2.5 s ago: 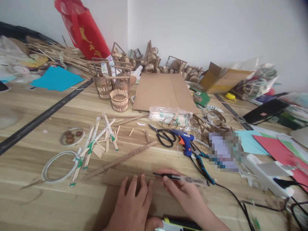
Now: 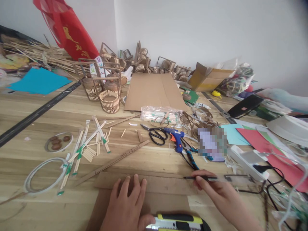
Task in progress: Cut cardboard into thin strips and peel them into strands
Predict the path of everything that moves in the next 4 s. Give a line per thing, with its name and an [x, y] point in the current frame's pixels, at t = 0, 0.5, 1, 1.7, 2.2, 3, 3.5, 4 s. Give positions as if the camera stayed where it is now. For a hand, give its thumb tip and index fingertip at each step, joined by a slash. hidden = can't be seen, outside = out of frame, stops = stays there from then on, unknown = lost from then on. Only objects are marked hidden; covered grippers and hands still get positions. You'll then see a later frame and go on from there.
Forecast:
black and clear pen: [216, 178] [202, 175] [210, 197] [179, 188] [132, 175] [127, 175] [130, 167] [126, 166]
right hand: [195, 177]/[198, 192] [183, 174]/[182, 183] [187, 184]/[179, 179] [163, 180]/[155, 173] [121, 169]/[114, 173] [117, 171]/[113, 176] [116, 166]/[111, 166] [114, 170]/[110, 171]

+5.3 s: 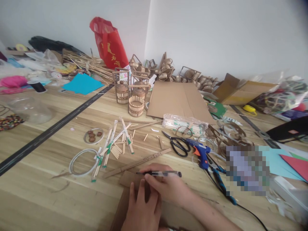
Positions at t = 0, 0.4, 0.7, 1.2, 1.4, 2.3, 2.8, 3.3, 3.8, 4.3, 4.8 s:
black and clear pen: [159, 173] [152, 171] [154, 173] [211, 188] [227, 181] [181, 151] stops
wide cardboard strip: [163, 193] [163, 192] [163, 193] [166, 195] [166, 194] [172, 202] [177, 160] stops
yellow and black utility knife: outside outside outside outside outside outside outside outside [209, 207] [204, 203] [202, 211]
left hand: [156, 220]/[160, 190] [161, 218]/[160, 192] [163, 221]/[160, 191] [165, 225]/[159, 190] [159, 224]/[159, 189] [174, 226]/outside [174, 226]/outside [165, 219]/outside [176, 207]/[170, 221] [160, 182]/[155, 195] [158, 183]/[154, 194]
right hand: [147, 175]/[140, 174] [140, 173]/[134, 172] [143, 175]/[137, 174] [196, 187]/[194, 196] [204, 180]/[210, 193] [195, 214]/[188, 206] [193, 197]/[189, 190] outside/[205, 229] [197, 189]/[191, 182] [193, 192]/[185, 181] [193, 211]/[185, 181]

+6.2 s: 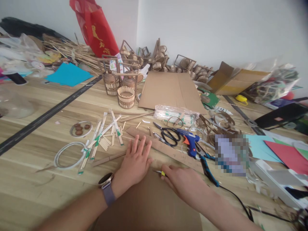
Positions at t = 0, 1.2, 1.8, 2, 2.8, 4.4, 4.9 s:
yellow and black utility knife: [169, 177] [168, 177] [184, 180] [185, 179] [191, 183] hidden [232, 200]
right hand: [165, 177]/[166, 177] [166, 175]/[166, 175] [174, 176]/[164, 176] [173, 177]/[165, 177] [181, 178]/[172, 178] unknown

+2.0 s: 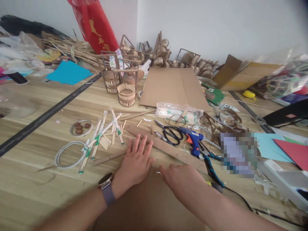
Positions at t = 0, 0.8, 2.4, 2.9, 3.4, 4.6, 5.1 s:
yellow and black utility knife: [188, 180] [194, 184] hidden [237, 202] [244, 204] [192, 185] [218, 194]
right hand: [175, 177]/[167, 176] [184, 178]/[174, 178] unknown

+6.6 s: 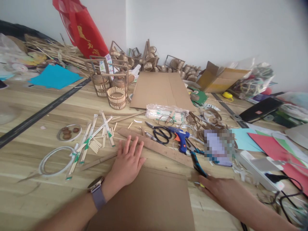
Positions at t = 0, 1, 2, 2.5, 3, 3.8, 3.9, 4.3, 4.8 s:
yellow and black utility knife: [225, 193] [179, 180] [204, 186] [221, 192] [228, 197] [158, 176] stops
left hand: [143, 157]/[142, 143] [144, 157]/[143, 142] [144, 157]/[142, 143] [144, 157]/[142, 143] [143, 156]/[141, 143] [130, 150]/[131, 139] [131, 151]/[131, 139] [132, 152]/[132, 139] [133, 153]/[133, 139]
right hand: [204, 182]/[205, 185] [161, 176]/[163, 176] [182, 177]/[178, 176] [201, 183]/[197, 183] [205, 185]/[206, 186] [140, 173]/[144, 171] [140, 172]/[143, 171] [141, 172]/[143, 171] [148, 172]/[143, 174]

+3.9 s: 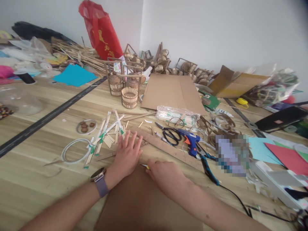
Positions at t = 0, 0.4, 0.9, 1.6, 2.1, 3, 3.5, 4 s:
yellow and black utility knife: [167, 176] [166, 176] [165, 175] [181, 180] [195, 178] [169, 174] [180, 177] hidden
right hand: [149, 170]/[153, 170] [151, 170]/[152, 170] [158, 171]/[153, 172] [172, 175]/[163, 176] [175, 171]/[178, 173] [158, 170]/[154, 172] [168, 173]/[163, 173] unknown

